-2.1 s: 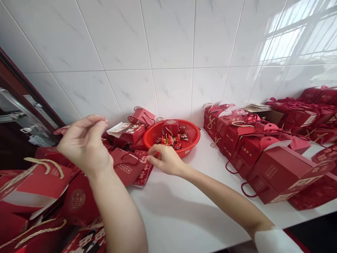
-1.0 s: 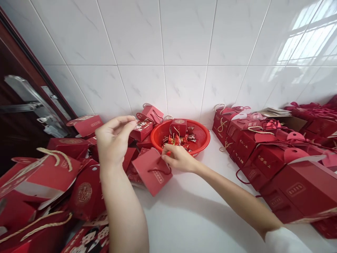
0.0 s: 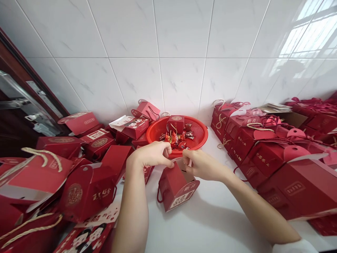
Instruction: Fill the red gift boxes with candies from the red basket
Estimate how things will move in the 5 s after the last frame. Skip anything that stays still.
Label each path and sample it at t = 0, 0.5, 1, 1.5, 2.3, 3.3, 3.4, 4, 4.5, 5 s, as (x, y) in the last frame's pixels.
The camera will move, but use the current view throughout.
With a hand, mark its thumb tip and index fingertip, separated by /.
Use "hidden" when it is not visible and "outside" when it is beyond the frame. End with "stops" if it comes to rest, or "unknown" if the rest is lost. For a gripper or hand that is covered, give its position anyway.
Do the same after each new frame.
red gift box with cord handles and white lining: (178, 186) (186, 186) (181, 185) stops
left hand: (173, 166)/(169, 157) (177, 171)/(179, 163) (167, 172)/(179, 165) (172, 151)/(173, 143) (177, 154)/(178, 155) (178, 129)/(179, 129) (179, 131)/(179, 129) (177, 125)/(180, 124) (182, 123)/(178, 132) (177, 128)/(176, 126)
right hand: (189, 167)/(188, 166) (203, 162)/(190, 163) (194, 172)/(191, 167) (187, 141)/(188, 142) (187, 152)/(179, 151) (182, 125)/(181, 128) (182, 125)/(182, 128) (180, 128)/(182, 130) (183, 125)/(187, 127) (180, 126)/(182, 129)

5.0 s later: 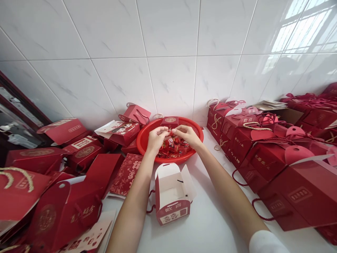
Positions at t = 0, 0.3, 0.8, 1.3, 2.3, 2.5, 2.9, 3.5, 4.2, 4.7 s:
handful of red and white wrapped candies: (173, 135) (174, 135) (178, 135) (177, 134) (179, 133) (179, 133) (178, 134) (179, 134) (176, 135) (185, 132)
left hand: (170, 132)/(169, 130) (166, 133)/(166, 132) (166, 149)/(167, 142) (172, 142)/(173, 129) (162, 138)/(164, 135) (164, 151)/(164, 149) (163, 157)/(165, 152) (173, 143)/(173, 138) (174, 139)/(173, 129) unknown
right hand: (172, 130)/(175, 132) (173, 131)/(178, 132) (175, 130)/(182, 131) (177, 131)/(180, 128) (178, 132)/(180, 130) (178, 132)/(180, 131) (177, 132)/(179, 132) (178, 131)/(180, 130) (176, 132)/(177, 130) (182, 125)/(186, 126)

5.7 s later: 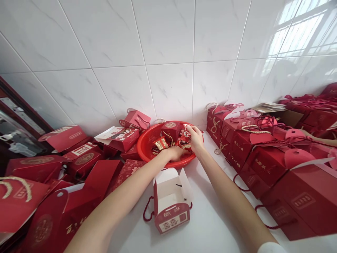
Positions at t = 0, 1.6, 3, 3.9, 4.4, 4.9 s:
handful of red and white wrapped candies: (186, 134) (185, 134) (185, 134) (183, 133) (178, 133) (174, 137)
left hand: (179, 161)/(190, 157) (173, 136)/(172, 123) (165, 149)/(166, 141) (169, 136)/(166, 140) unknown
right hand: (185, 125)/(188, 128) (183, 126)/(184, 129) (183, 126)/(184, 129) (181, 126)/(182, 129) (178, 127)/(179, 128) (172, 130)/(174, 130)

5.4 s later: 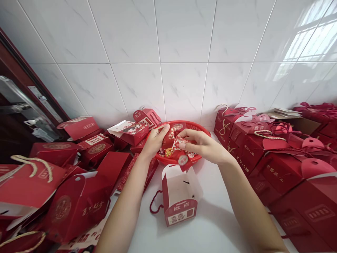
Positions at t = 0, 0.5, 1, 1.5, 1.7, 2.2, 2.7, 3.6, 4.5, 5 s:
handful of red and white wrapped candies: (182, 153) (174, 202) (174, 202) hidden hidden hidden hidden hidden hidden hidden
red snack packet with large characters: (169, 139) (173, 140) (178, 144) (176, 199) stops
shiny red and gold candy packet: hidden hidden hidden hidden hidden hidden hidden (176, 140) (184, 188) hidden
left hand: (172, 124)/(172, 135) (175, 129)/(175, 139) (184, 150)/(191, 134) (168, 154)/(168, 154) (166, 148)/(168, 148) (176, 158)/(175, 154) (169, 150)/(173, 148) (183, 133)/(177, 139) (176, 163)/(168, 167) (168, 186)/(169, 181)
right hand: (178, 143)/(178, 144) (176, 149)/(183, 156) (188, 131)/(192, 127) (182, 158)/(178, 158) (187, 147)/(186, 149) (196, 141)/(194, 143) (198, 140)/(197, 142) (199, 140)/(197, 142) (182, 172)/(183, 173) (195, 190)/(196, 181)

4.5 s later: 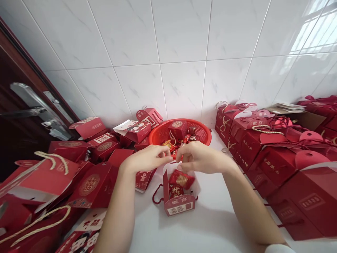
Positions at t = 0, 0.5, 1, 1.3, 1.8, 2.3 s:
red gift box with cord handles and white lining: (179, 193) (178, 193) (179, 193) (181, 196) (182, 197) (187, 193)
left hand: (175, 157)/(168, 161) (168, 177)/(169, 173) (169, 182)/(178, 166) (173, 183)/(175, 170) (182, 197)/(177, 187) (188, 188)/(187, 180)
right hand: (180, 165)/(181, 166) (192, 181)/(194, 173) (180, 211)/(175, 196) (183, 201)/(180, 193) (185, 186)/(190, 178) (194, 180)/(195, 179)

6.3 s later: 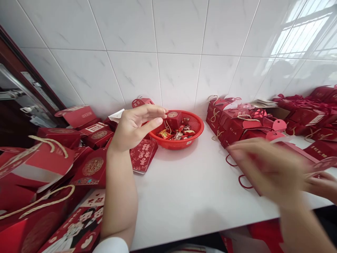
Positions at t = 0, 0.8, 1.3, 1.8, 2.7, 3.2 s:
red floral-patterned gift pouch: (142, 155) (144, 158) (178, 152) (183, 161) (171, 162) (171, 162)
left hand: (164, 120)/(166, 114) (158, 117)/(159, 114) (173, 135)/(186, 130) (180, 140)/(176, 145) (176, 141)/(179, 142) (175, 123)/(176, 128)

